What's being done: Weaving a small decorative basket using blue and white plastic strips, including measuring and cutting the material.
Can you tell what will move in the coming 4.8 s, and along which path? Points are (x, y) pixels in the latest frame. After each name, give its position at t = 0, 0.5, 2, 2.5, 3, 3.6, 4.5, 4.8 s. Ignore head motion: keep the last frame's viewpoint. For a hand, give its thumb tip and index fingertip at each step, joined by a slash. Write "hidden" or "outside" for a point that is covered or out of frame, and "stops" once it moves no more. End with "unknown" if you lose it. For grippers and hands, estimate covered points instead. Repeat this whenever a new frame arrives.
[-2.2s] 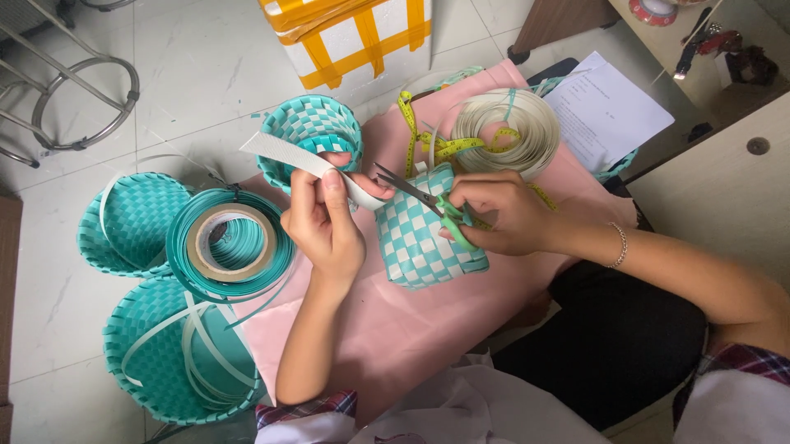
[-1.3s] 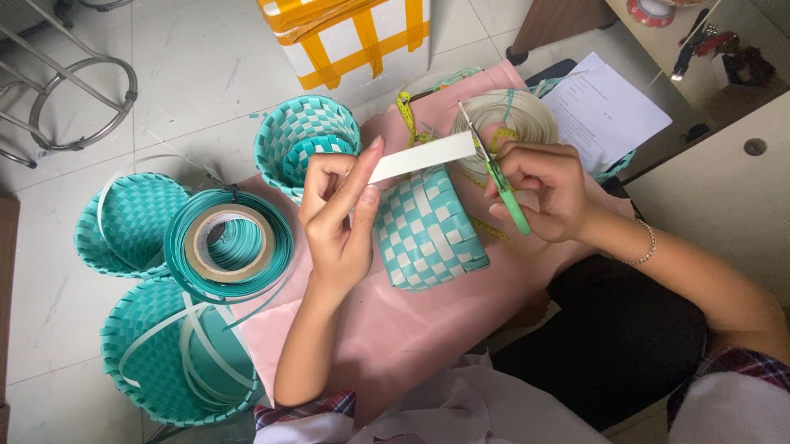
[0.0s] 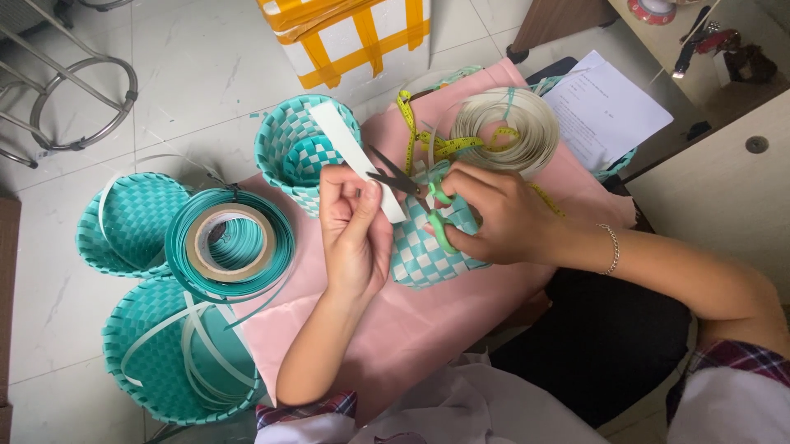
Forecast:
green-handled scissors: (422, 197) (420, 196) (437, 206) (443, 217) (446, 219) (463, 226) (478, 284) (422, 302)
white plastic strip: (358, 160) (368, 165) (371, 166) (375, 173) (393, 176) (382, 165) (352, 226) (375, 181)
left hand: (369, 182)/(360, 182) (379, 185)/(380, 173) (386, 184)/(383, 159) (393, 192)/(392, 171) (405, 194)/(404, 183) (386, 193)/(382, 185) (343, 172)/(361, 175) (343, 170)/(351, 187)
right hand: (442, 216)/(450, 208) (437, 208)/(447, 208) (455, 219)/(463, 219) (455, 233)/(473, 237) (454, 233)/(469, 241) (451, 245)/(462, 251) (464, 297)/(471, 320) (433, 324)/(429, 352)

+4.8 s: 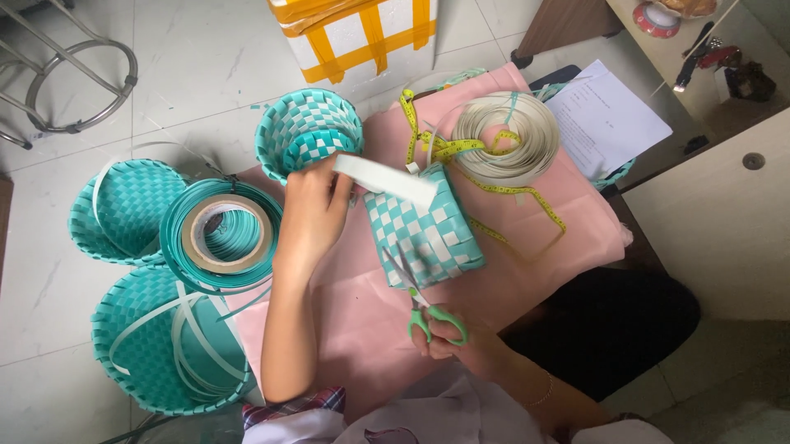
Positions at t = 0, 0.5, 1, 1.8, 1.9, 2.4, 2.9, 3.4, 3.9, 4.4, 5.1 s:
green-handled scissors: (420, 301) (469, 256) (494, 188) (490, 265) (489, 245) (490, 241) (448, 283) (432, 272) (435, 266) (442, 253) (440, 246)
white plastic strip: (380, 178) (318, 147) (300, 169) (412, 137) (452, 131) (385, 132) (373, 132) (380, 133) (380, 133) (392, 132) (393, 131)
small teal and white checkered basket: (423, 229) (414, 228) (425, 237) (427, 261) (420, 256) (404, 229) (411, 221) stops
left hand: (349, 166)/(356, 183) (348, 157)/(363, 169) (405, 236)/(406, 220) (451, 207)/(443, 196) (443, 200)/(435, 190) (400, 170)/(391, 161) (388, 171)/(380, 154) (396, 168)/(383, 157) (391, 165)/(382, 154) (402, 169)/(397, 162) (401, 165)/(401, 162)
right hand: (429, 323)/(424, 350) (445, 263)/(466, 251) (465, 202)/(469, 198) (461, 276)/(473, 252) (464, 263)/(468, 244) (468, 260)/(471, 263) (446, 300)/(446, 317) (429, 294)/(435, 303) (433, 288)/(435, 300) (446, 282)/(452, 286) (449, 268)/(453, 274)

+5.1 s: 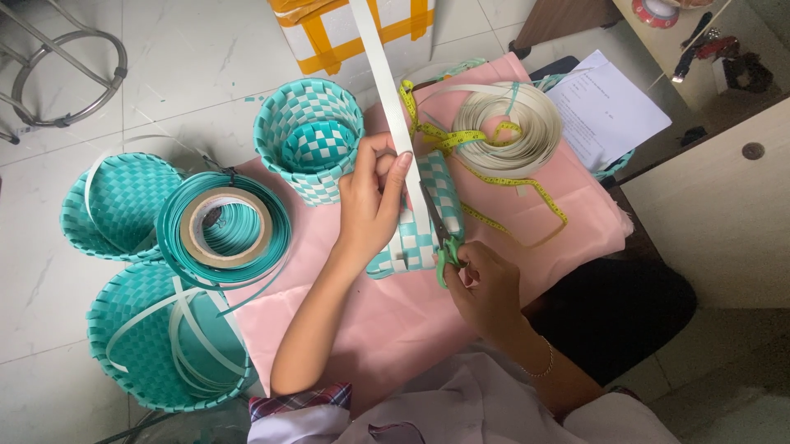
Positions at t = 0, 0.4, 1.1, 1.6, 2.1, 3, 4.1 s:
green-handled scissors: (443, 241) (453, 239) (444, 261) (441, 244) (444, 240) (552, 217) (541, 236)
white plastic strip: (396, 123) (400, 122) (398, 123) (405, 122) (402, 123) (432, 115) (444, 119)
small teal and white checkered basket: (415, 217) (417, 218) (416, 218) (417, 218) (419, 218) (435, 219) (405, 245)
left hand: (405, 158)/(405, 155) (410, 160)/(408, 156) (407, 160)/(405, 155) (416, 163)/(413, 159) (412, 162)/(409, 160) (438, 175)/(439, 177) (386, 211)/(392, 211)
right hand: (452, 263)/(457, 269) (455, 262)/(460, 269) (436, 281)/(447, 291) (434, 266)/(449, 277) (442, 258)/(452, 273) (543, 236)/(541, 249) (437, 242)/(443, 232)

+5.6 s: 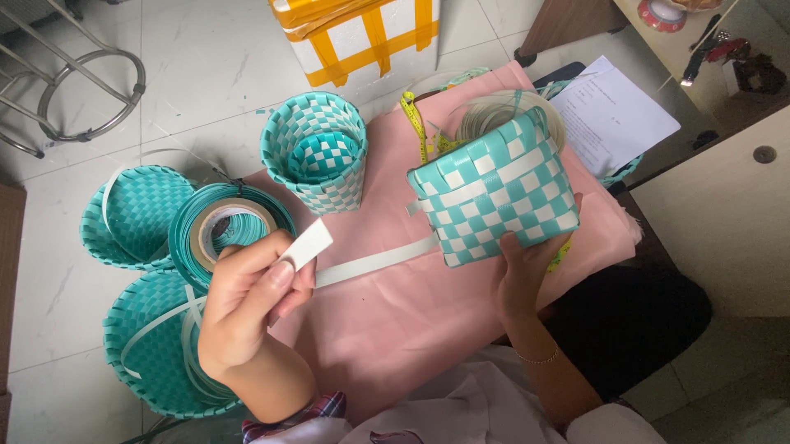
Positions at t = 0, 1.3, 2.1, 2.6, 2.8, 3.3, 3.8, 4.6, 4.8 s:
white plastic strip: (309, 247) (398, 240) (426, 245) (421, 244) (420, 243) (417, 243) (404, 235) (416, 233) (423, 234)
small teal and white checkered basket: (494, 189) (462, 187) (414, 213) (414, 213) (414, 213) (415, 215) (439, 198) (479, 172) (488, 168)
left hand: (292, 261)/(308, 289) (401, 241)/(414, 256) (419, 252)/(434, 258) (414, 252)/(426, 260) (411, 251)/(423, 260) (411, 252)/(428, 257) (403, 242)/(410, 253) (415, 237)/(411, 237) (423, 237)/(419, 239)
right hand: (504, 230)/(577, 196) (466, 217)/(557, 194) (454, 245)/(449, 238) (486, 231)/(475, 238) (543, 227)/(524, 244) (408, 255)/(479, 203) (445, 221)/(524, 187) (503, 219)/(548, 192) (500, 220)/(552, 197)

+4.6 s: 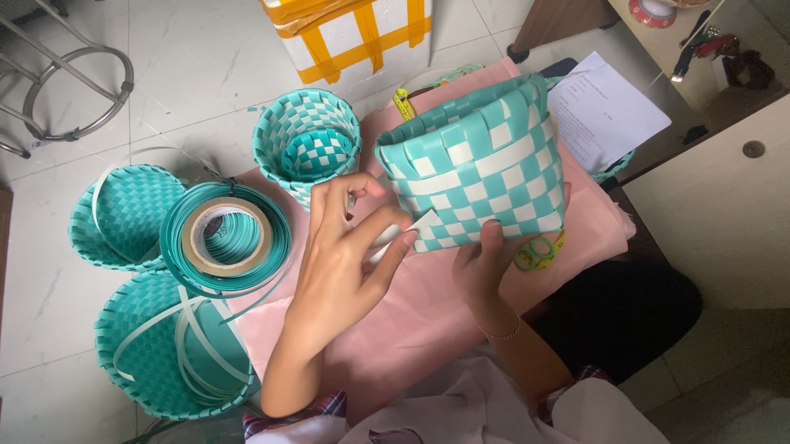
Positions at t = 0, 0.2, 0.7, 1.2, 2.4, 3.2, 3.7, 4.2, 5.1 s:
white plastic strip: (412, 229) (419, 230) (419, 229) (423, 228) (314, 265) (309, 282) (414, 245) (413, 227) (401, 219)
small teal and white checkered basket: (475, 166) (484, 163) (482, 169) (483, 170) (472, 186) (461, 185) (479, 180) (475, 178) (424, 204)
left hand: (411, 233)/(407, 234) (419, 233)/(415, 235) (420, 229)/(410, 239) (425, 226)/(416, 237) (420, 234)/(403, 248) (420, 239)/(395, 249) (417, 251)/(400, 259) (407, 237)/(405, 231) (392, 233)/(386, 230)
right hand: (499, 214)/(543, 187) (496, 215)/(547, 192) (502, 212)/(539, 199) (495, 212)/(541, 192) (478, 233)/(567, 219) (480, 231)/(546, 206) (506, 227)/(544, 192) (491, 220)/(561, 199) (436, 227)/(489, 184)

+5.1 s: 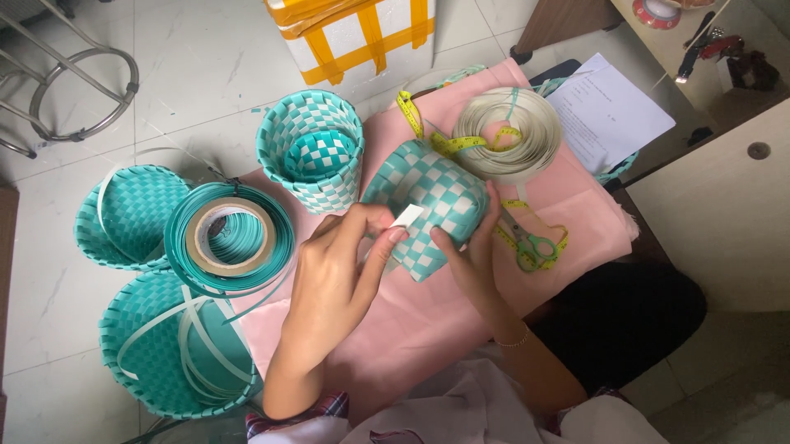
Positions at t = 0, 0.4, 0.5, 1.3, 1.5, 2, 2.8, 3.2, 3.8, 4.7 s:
green-handled scissors: (523, 239) (521, 233) (521, 232) (543, 236) (536, 238) (494, 272) (492, 248) (437, 268) (432, 281) (441, 283)
white plastic strip: (404, 220) (412, 237) (418, 247) (385, 264) (389, 260) (399, 237) (412, 204) (373, 193) (378, 200) (381, 198)
left hand: (394, 233)/(388, 230) (393, 240)/(401, 232) (404, 248)/(406, 240) (396, 269)/(405, 253) (409, 264)/(413, 246) (454, 287)/(460, 282) (447, 247)/(437, 253) (400, 219)/(393, 228) (395, 227)/(385, 242) (401, 228)/(395, 245)
right hand: (438, 228)/(491, 185) (516, 253)/(526, 252) (515, 257)/(527, 252) (559, 266)/(561, 267) (550, 263)/(541, 253) (453, 297)/(481, 303) (448, 253)/(452, 255) (420, 296)/(422, 285) (424, 310)/(430, 306) (437, 304)/(442, 305)

